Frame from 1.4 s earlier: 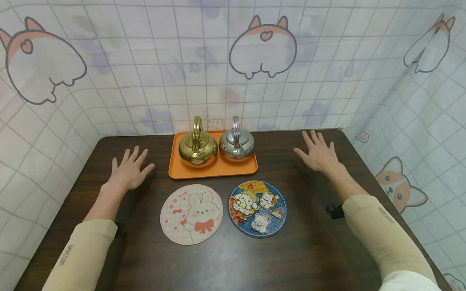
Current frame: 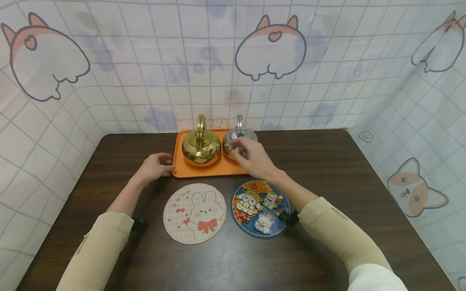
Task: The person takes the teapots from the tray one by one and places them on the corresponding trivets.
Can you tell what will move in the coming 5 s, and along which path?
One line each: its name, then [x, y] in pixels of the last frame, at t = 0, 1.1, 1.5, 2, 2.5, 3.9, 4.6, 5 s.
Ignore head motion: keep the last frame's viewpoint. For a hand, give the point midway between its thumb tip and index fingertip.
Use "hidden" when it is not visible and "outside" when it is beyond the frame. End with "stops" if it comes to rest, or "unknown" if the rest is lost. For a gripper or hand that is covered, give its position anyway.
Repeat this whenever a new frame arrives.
gold teapot: [202, 147] [201, 154] [200, 151] [200, 149] [199, 151] [196, 168] [195, 181] [195, 190]
right hand: [230, 149] [202, 153] [201, 151] [200, 147] [199, 149] [197, 173] [197, 187] [196, 197]

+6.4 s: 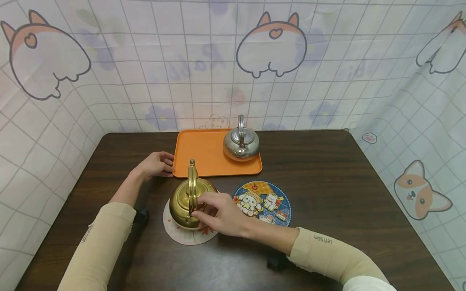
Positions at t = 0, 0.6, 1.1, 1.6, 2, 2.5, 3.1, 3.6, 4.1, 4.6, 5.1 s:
right hand: [193, 210] [217, 183] [237, 158] [246, 147] [242, 143] [237, 142] [238, 142] [239, 142] [241, 142] stops

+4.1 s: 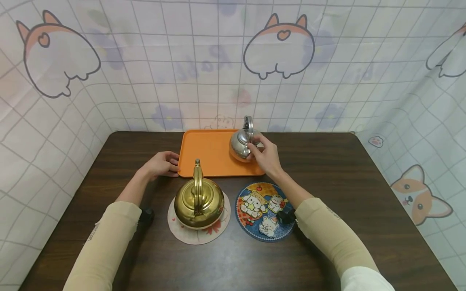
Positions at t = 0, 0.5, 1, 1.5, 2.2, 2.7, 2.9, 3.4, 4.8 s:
silver teapot: [247, 145] [249, 143] [250, 144] [253, 148] [258, 154] [261, 159] [262, 164] [268, 166] [269, 195]
right hand: [247, 142] [249, 141] [251, 142] [253, 147] [259, 154] [263, 163] [264, 166] [270, 170] [270, 199]

